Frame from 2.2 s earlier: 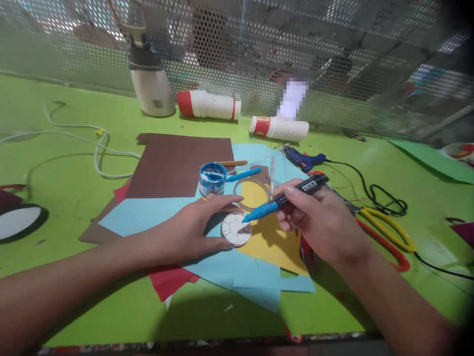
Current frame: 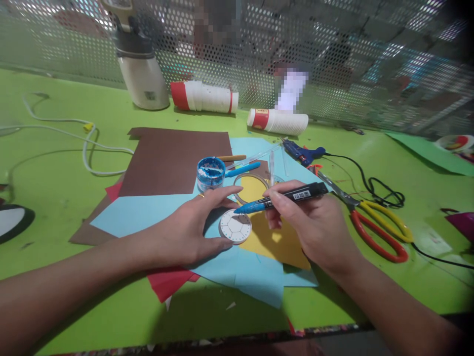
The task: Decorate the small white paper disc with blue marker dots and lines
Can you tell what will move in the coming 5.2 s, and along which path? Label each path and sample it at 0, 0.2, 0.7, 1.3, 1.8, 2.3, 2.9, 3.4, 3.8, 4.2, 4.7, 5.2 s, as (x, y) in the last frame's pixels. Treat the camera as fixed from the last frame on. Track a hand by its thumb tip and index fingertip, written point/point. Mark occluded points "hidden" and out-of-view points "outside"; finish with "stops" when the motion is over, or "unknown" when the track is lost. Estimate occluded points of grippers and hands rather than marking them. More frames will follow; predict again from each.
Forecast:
black marker with blue tip: (281, 199) (276, 202) (270, 206) (269, 206) (269, 206) (268, 208) (273, 206) (271, 205) (270, 209) (266, 220) (281, 210) (273, 208)
right hand: (270, 195)/(267, 200) (266, 198)/(263, 203) (258, 206)/(256, 206) (255, 205)/(253, 206) (255, 205)/(253, 205) (253, 207)/(253, 207) (259, 205)/(256, 205) (257, 205)/(255, 205) (255, 210)/(253, 208) (246, 222)/(247, 216) (263, 209)/(261, 209) (258, 206)/(256, 205)

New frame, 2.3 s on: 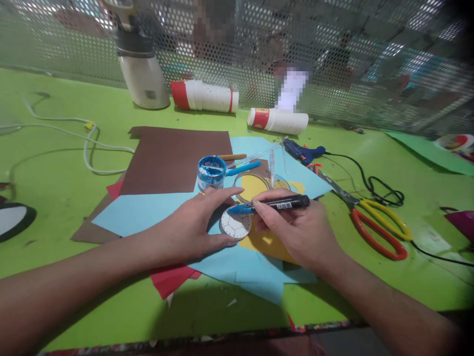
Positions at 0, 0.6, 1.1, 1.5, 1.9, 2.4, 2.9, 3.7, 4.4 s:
black marker with blue tip: (269, 206) (274, 204) (272, 203) (271, 207) (267, 218) (282, 208) (274, 206) (272, 211) (285, 205)
left hand: (237, 236)/(243, 190) (237, 237)/(242, 191) (236, 238)/(242, 191) (235, 239)/(241, 191) (233, 236)/(242, 191) (237, 239)/(241, 191) (235, 237)/(241, 191) (236, 238)/(242, 191) (239, 247)/(241, 189)
right hand: (254, 205)/(254, 206) (260, 203)/(257, 204) (258, 203)/(256, 203) (255, 208)/(254, 206) (247, 220)/(248, 215) (264, 207)/(262, 207) (259, 205)/(257, 203) (257, 209)/(255, 211) (269, 202)/(267, 206)

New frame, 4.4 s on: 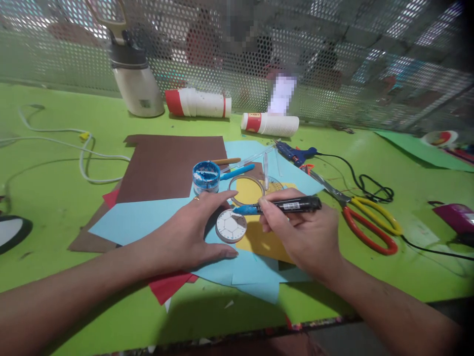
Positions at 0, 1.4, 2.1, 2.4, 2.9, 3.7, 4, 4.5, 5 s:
black marker with blue tip: (277, 207) (265, 208) (265, 210) (264, 210) (263, 213) (286, 203) (271, 204) (272, 203) (267, 208)
left hand: (235, 249)/(236, 193) (232, 238)/(235, 189) stops
right hand: (262, 204)/(260, 208) (252, 206)/(250, 208) (251, 210)/(249, 211) (250, 209)/(249, 211) (249, 211)/(249, 216) (272, 201)/(264, 199) (258, 205)/(253, 204) (258, 203)/(257, 206) (252, 210)/(249, 210)

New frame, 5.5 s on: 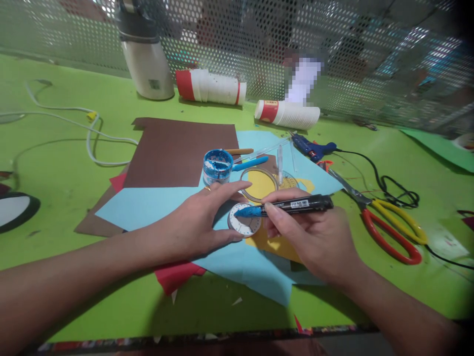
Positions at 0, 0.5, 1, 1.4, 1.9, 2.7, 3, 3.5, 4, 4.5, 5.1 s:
black marker with blue tip: (284, 208) (282, 207) (281, 207) (293, 203) (284, 205) (282, 206) (280, 209) (288, 207) (286, 206) (316, 196) (240, 147)
left hand: (242, 234)/(251, 184) (242, 235)/(251, 186) (241, 234)/(251, 186) (242, 233)/(250, 186) (241, 232)/(250, 186) (242, 232)/(250, 187) (241, 232)/(251, 187) (241, 232)/(250, 186) (242, 234)/(251, 186) (238, 235)/(247, 188) (241, 235)/(250, 204)
right hand: (266, 209)/(262, 207) (264, 208)/(260, 207) (262, 208)/(260, 210) (272, 202)/(272, 205) (267, 204)/(266, 208) (264, 207)/(264, 207) (261, 209)/(261, 210) (269, 204)/(269, 205) (267, 205)/(267, 205) (299, 190)/(298, 184) (224, 145)/(226, 154)

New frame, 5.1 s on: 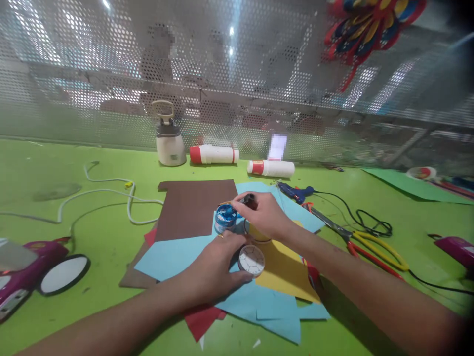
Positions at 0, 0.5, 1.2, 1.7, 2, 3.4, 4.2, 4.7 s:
black marker with blue tip: (243, 204) (251, 200) (285, 236) (283, 237) (281, 240) (277, 242) (287, 238) (281, 243)
left hand: (252, 276)/(255, 247) (253, 276)/(256, 248) (253, 275)/(254, 233) stops
right hand: (232, 204)/(233, 209) (245, 196)/(246, 205) (278, 229)/(279, 235) (275, 230)/(276, 237) (274, 234)/(275, 241) (268, 238)/(270, 245) (277, 232)/(279, 242) (270, 241)/(272, 244)

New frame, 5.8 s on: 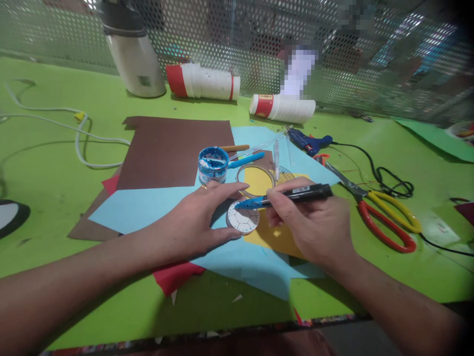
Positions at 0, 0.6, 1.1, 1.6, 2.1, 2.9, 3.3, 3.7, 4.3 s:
black marker with blue tip: (284, 198) (296, 200) (288, 200) (285, 201) (283, 202) (283, 206) (295, 202) (288, 204) (285, 204)
right hand: (270, 191)/(274, 199) (280, 195)/(275, 191) (274, 200)/(270, 199) (270, 204)/(267, 204) (269, 203)/(266, 203) (263, 206)/(263, 209) (276, 201)/(275, 199) (269, 203)/(269, 204) (267, 205)/(267, 204)

